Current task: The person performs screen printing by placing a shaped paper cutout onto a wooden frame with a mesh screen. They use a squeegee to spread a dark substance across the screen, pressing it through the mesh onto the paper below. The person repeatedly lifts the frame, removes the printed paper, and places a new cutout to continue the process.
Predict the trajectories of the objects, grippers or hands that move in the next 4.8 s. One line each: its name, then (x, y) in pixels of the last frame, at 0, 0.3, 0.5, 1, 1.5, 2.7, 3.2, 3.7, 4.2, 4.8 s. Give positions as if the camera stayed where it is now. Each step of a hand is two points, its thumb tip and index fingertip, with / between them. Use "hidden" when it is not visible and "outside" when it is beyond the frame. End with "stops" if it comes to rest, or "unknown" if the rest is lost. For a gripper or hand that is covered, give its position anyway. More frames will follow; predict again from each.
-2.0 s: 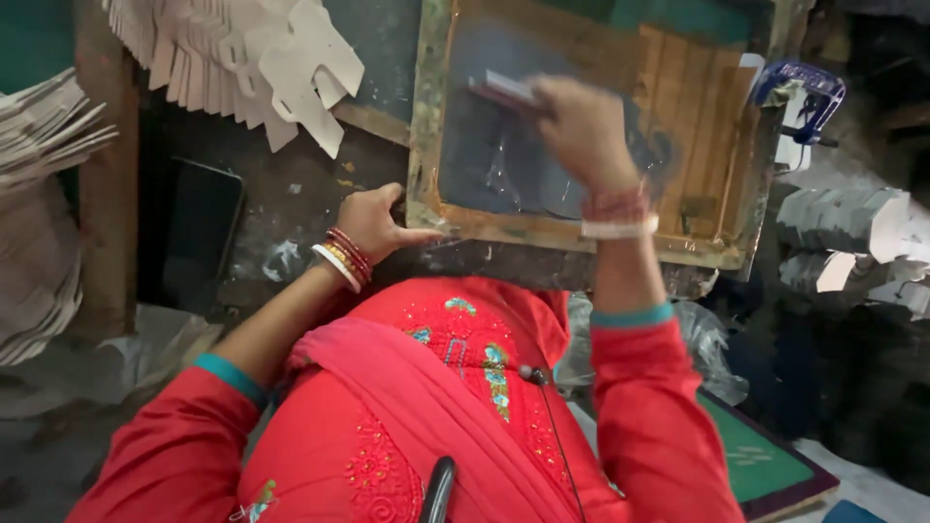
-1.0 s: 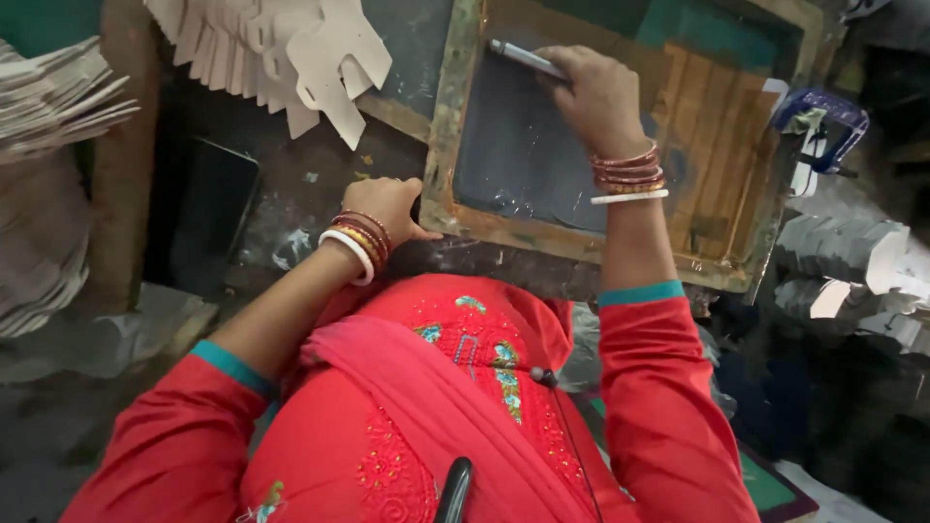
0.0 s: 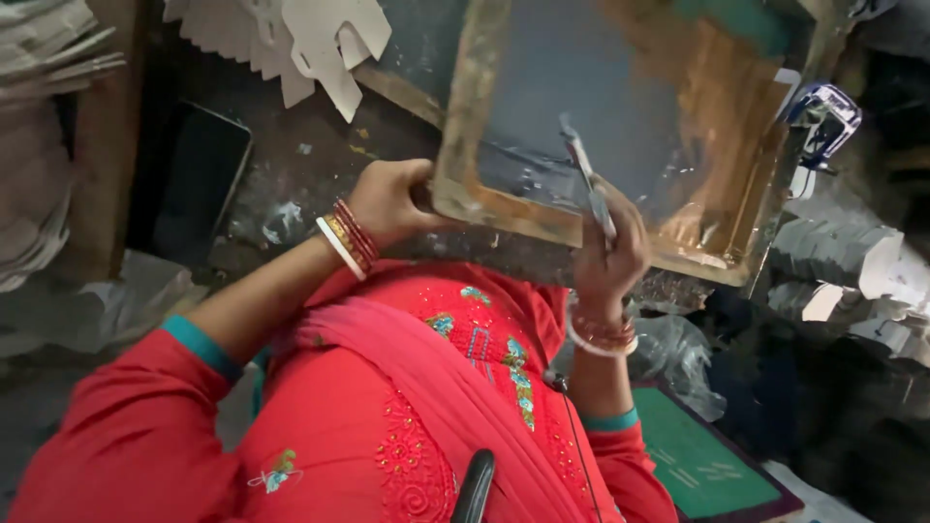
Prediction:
wooden screen printing frame: (639, 109) (727, 103) (739, 100) (774, 49) (784, 93) (787, 143) (769, 118) (620, 94) (623, 102) (636, 111)
metal-handled squeegee: (587, 177) (765, 279) (783, 291) (805, 293) (825, 304) (860, 343) (832, 279) (614, 156) (538, 69) (513, 158)
white paper cutout: (334, 36) (334, 36) (334, 36) outside (428, 86) (519, 91) (518, 94) hidden hidden hidden
left hand: (457, 225)/(438, 193) (507, 104)/(518, 85) (521, 59)/(510, 32) (399, 15)/outside (450, 125)/(455, 103) (534, 141)/(540, 134) (513, 158)/(520, 156) (443, 207)/(407, 178) (444, 213)/(403, 180) (441, 219)/(403, 184)
right hand: (588, 205)/(594, 186) (730, 255)/(740, 262) (761, 269)/(779, 257) (786, 261)/(804, 258) (801, 271)/(831, 267) (805, 294)/(850, 308) (810, 249)/(846, 233) (621, 181)/(619, 158) (561, 91)/(554, 59) (521, 195)/(506, 157)

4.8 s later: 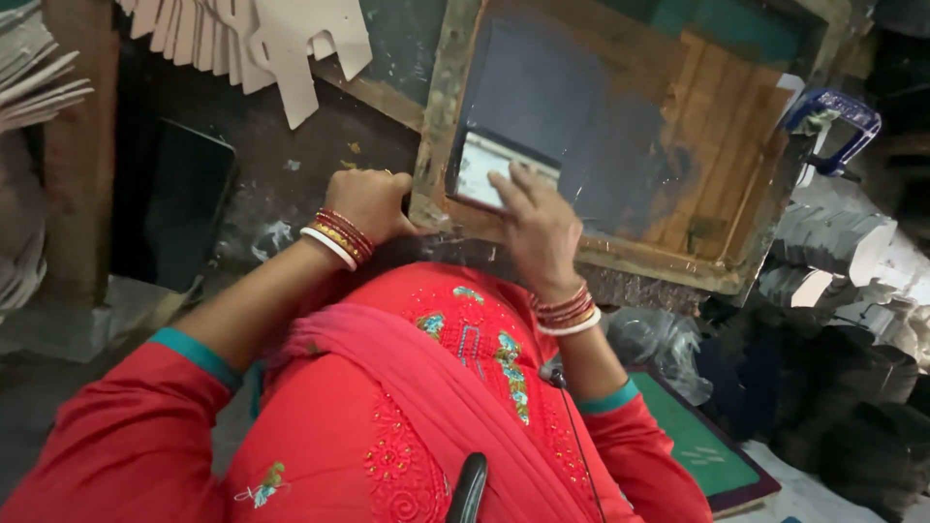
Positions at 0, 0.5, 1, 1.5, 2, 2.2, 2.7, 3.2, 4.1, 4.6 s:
wooden screen printing frame: (628, 123) (651, 120) (764, 105) (798, 67) (759, 123) (778, 140) (794, 154) (630, 92) (615, 114) (640, 116)
metal-handled squeegee: (504, 174) (594, 209) (818, 298) (829, 326) (821, 338) (852, 335) (875, 356) (548, 168) (494, 187) (604, 215)
white paper cutout: (312, 36) (312, 36) (312, 36) (276, 0) (455, 116) (519, 75) (525, 105) hidden hidden (470, 121)
left hand: (433, 235)/(393, 200) (473, 246)/(452, 215) (517, 58)/(511, 31) (359, 62)/(344, 11) (468, 156)/(476, 143) (525, 116)/(545, 103) (535, 151)/(548, 142) (444, 185)/(434, 184) (427, 231)/(388, 192) (467, 248)/(457, 199)
right hand: (513, 210)/(497, 174) (595, 218)/(605, 200) (790, 272)/(827, 263) (797, 289)/(847, 284) (785, 296)/(849, 303) (791, 291)/(849, 308) (798, 293)/(855, 313) (576, 195)/(587, 166) (504, 223)/(482, 185) (586, 222)/(599, 202)

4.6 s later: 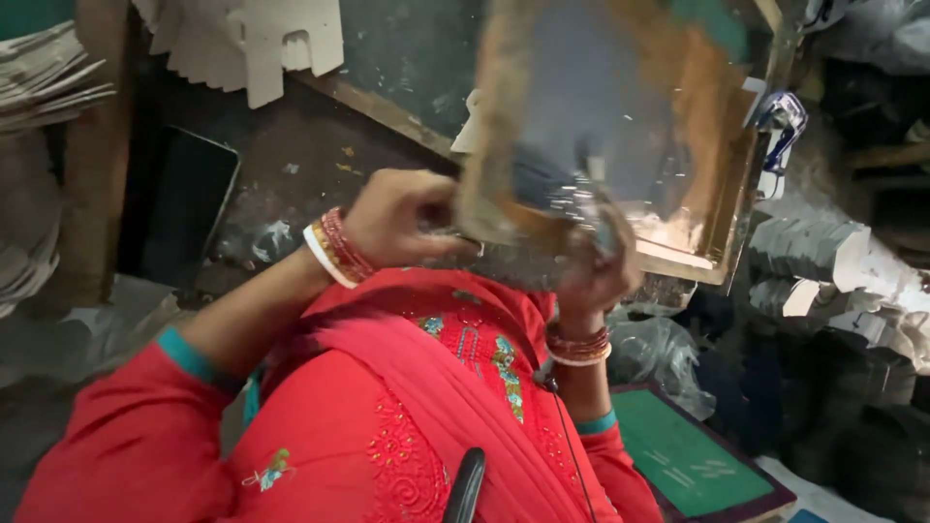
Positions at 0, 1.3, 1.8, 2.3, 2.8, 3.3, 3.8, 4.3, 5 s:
wooden screen printing frame: (625, 116) (736, 76) (727, 140) (696, 127) (593, 97) (602, 104) (604, 102) (599, 110) (591, 107)
metal-handled squeegee: (596, 211) (824, 304) (831, 324) (781, 271) (536, 151) (566, 72) (504, 74) (493, 165) (595, 175)
white paper cutout: (291, 29) (358, 48) (513, 99) (500, 110) hidden hidden hidden hidden hidden
left hand: (467, 244)/(457, 199) (386, 84)/(386, 81) (509, 143)/(527, 130) (500, 165)/(517, 162) (426, 221)/(392, 189) (437, 226)/(399, 197) (439, 226)/(399, 199) (437, 222)/(403, 192) (436, 222)/(393, 193)
right hand: (579, 218)/(591, 199) (783, 264)/(809, 263) (782, 279)/(820, 281) (755, 243)/(786, 235) (554, 184)/(548, 162) (564, 92)/(575, 75) (526, 102)/(508, 72) (523, 182)/(497, 170) (614, 185)/(590, 186)

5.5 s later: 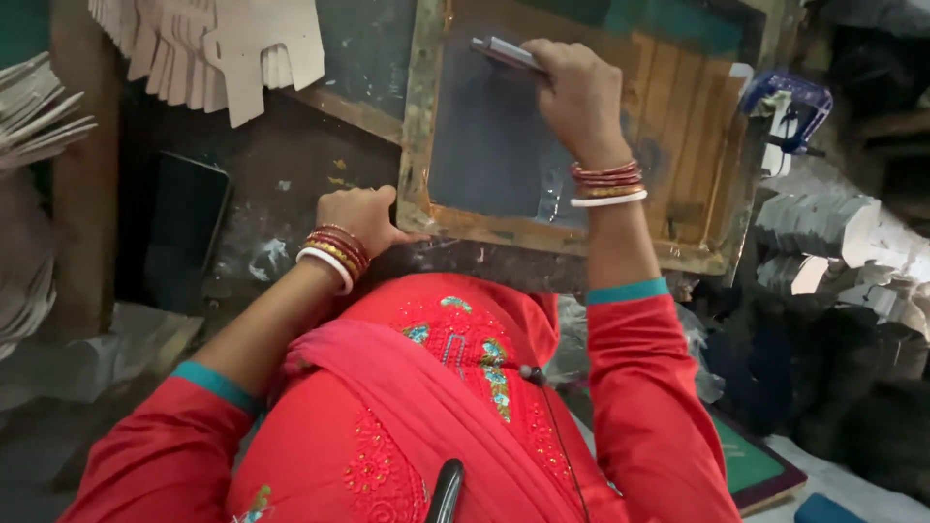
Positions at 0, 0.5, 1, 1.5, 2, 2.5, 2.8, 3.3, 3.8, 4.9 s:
wooden screen printing frame: (593, 109) (609, 110) (604, 110) (747, 94) (777, 59) (749, 105) (736, 145) (732, 154) (600, 107) (597, 106)
metal-handled squeegee: (514, 57) (490, 169) (515, 198) (831, 306) (832, 321) (826, 318) (835, 330) (848, 317) (522, 175) (504, 71)
white paper cutout: (267, 41) (267, 41) (267, 41) (267, 41) (233, 12) (428, 102) (511, 82) (500, 105) hidden hidden
left hand: (428, 240)/(380, 214) (428, 248)/(381, 216) (439, 248)/(432, 215) (484, 72)/(471, 42) (312, 52)/outside (441, 151)/(453, 137) (509, 134)/(530, 113) (505, 158)/(520, 139) (437, 194)/(433, 183) (425, 233)/(384, 203)
right hand: (544, 73)/(524, 49) (501, 197)/(481, 167) (521, 221)/(516, 201) (784, 260)/(838, 267) (773, 280)/(824, 306) (793, 257)/(847, 265) (791, 277)/(832, 283) (788, 264)/(836, 244) (545, 205)/(535, 180) (519, 104)/(494, 70)

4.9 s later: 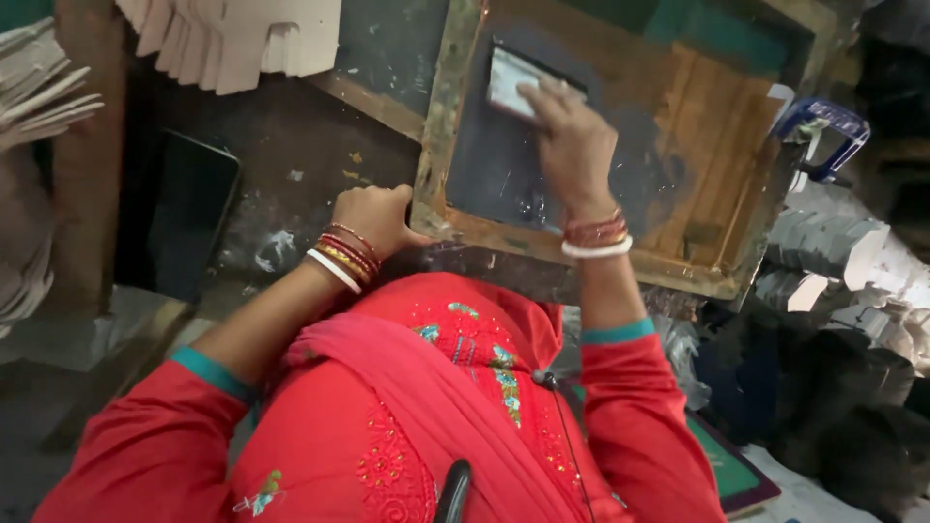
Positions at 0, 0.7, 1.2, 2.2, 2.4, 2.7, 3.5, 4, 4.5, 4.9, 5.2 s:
wooden screen printing frame: (622, 128) (611, 129) (710, 139) (766, 136) (754, 154) (742, 167) (752, 191) (602, 120) (610, 129) (603, 127) (634, 123)
metal-handled squeegee: (532, 87) (526, 183) (752, 311) (816, 375) (808, 371) (815, 367) (851, 363) (526, 175) (517, 109) (492, 206) (557, 199)
white paper cutout: (285, 26) (285, 26) (285, 26) (300, 42) (411, 99) (494, 80) (510, 124) hidden hidden hidden hidden
left hand: (436, 244)/(395, 210) (438, 248)/(395, 218) (480, 127)/(492, 114) (325, 64)/(322, 60) (426, 135)/(434, 126) (508, 113)/(528, 108) (515, 163)/(539, 160) (434, 229)/(400, 213) (424, 246)/(384, 213) (426, 244)/(383, 212) (454, 242)/(419, 228)
right hand: (544, 121)/(522, 86) (536, 233)/(530, 196) (730, 272)/(748, 269) (790, 318)/(820, 323) (783, 315)/(830, 326) (789, 315)/(805, 311) (792, 297)/(837, 294) (545, 193)/(549, 171) (527, 145)/(511, 108) (500, 237)/(483, 202) (567, 226)/(566, 203)

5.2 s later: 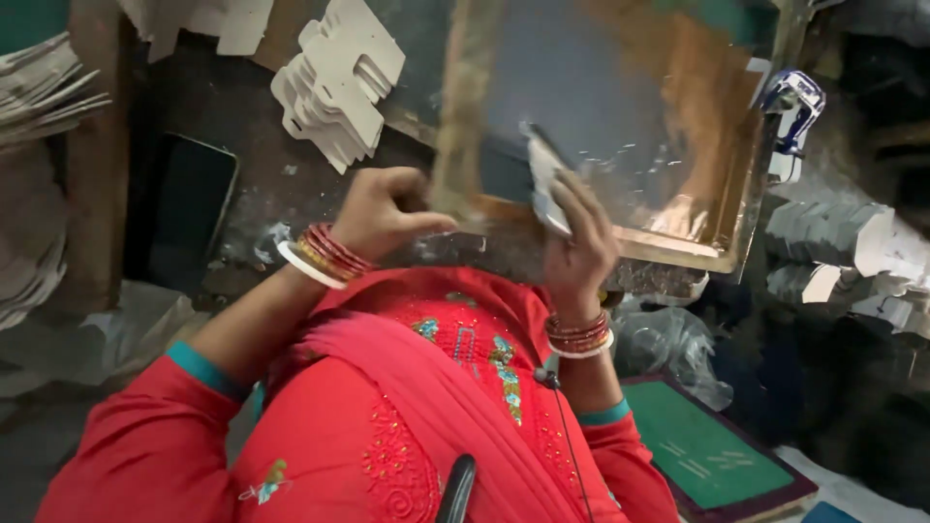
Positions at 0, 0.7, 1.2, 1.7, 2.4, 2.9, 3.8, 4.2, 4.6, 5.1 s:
wooden screen printing frame: (618, 102) (786, 126) (771, 126) (773, 169) (750, 161) (594, 108) (591, 116) (606, 119) (629, 122) (796, 81)
metal-handled squeegee: (548, 180) (870, 337) (849, 336) (866, 342) (862, 305) (556, 172) (506, 63) (486, 187) (581, 229) (863, 307)
white paper cutout: (353, 61) (353, 61) (273, 31) (503, 77) (506, 98) hidden hidden hidden (467, 124) (505, 85)
left hand: (450, 228)/(416, 217) outside (325, 58)/(321, 51) (515, 125)/(527, 119) (514, 140)/(527, 136) (436, 211)/(401, 179) (427, 236)/(384, 203) (424, 237)/(385, 201) (463, 248)/(453, 213) (501, 46)/(489, 21)
right hand: (559, 206)/(557, 184) (822, 291)/(857, 284) (731, 291)/(805, 294) (770, 285)/(820, 302) (804, 249)/(863, 241) (576, 202)/(576, 180) (527, 96)/(506, 64) (490, 215)/(482, 186) (582, 225)/(591, 211) (826, 302)/(867, 274)

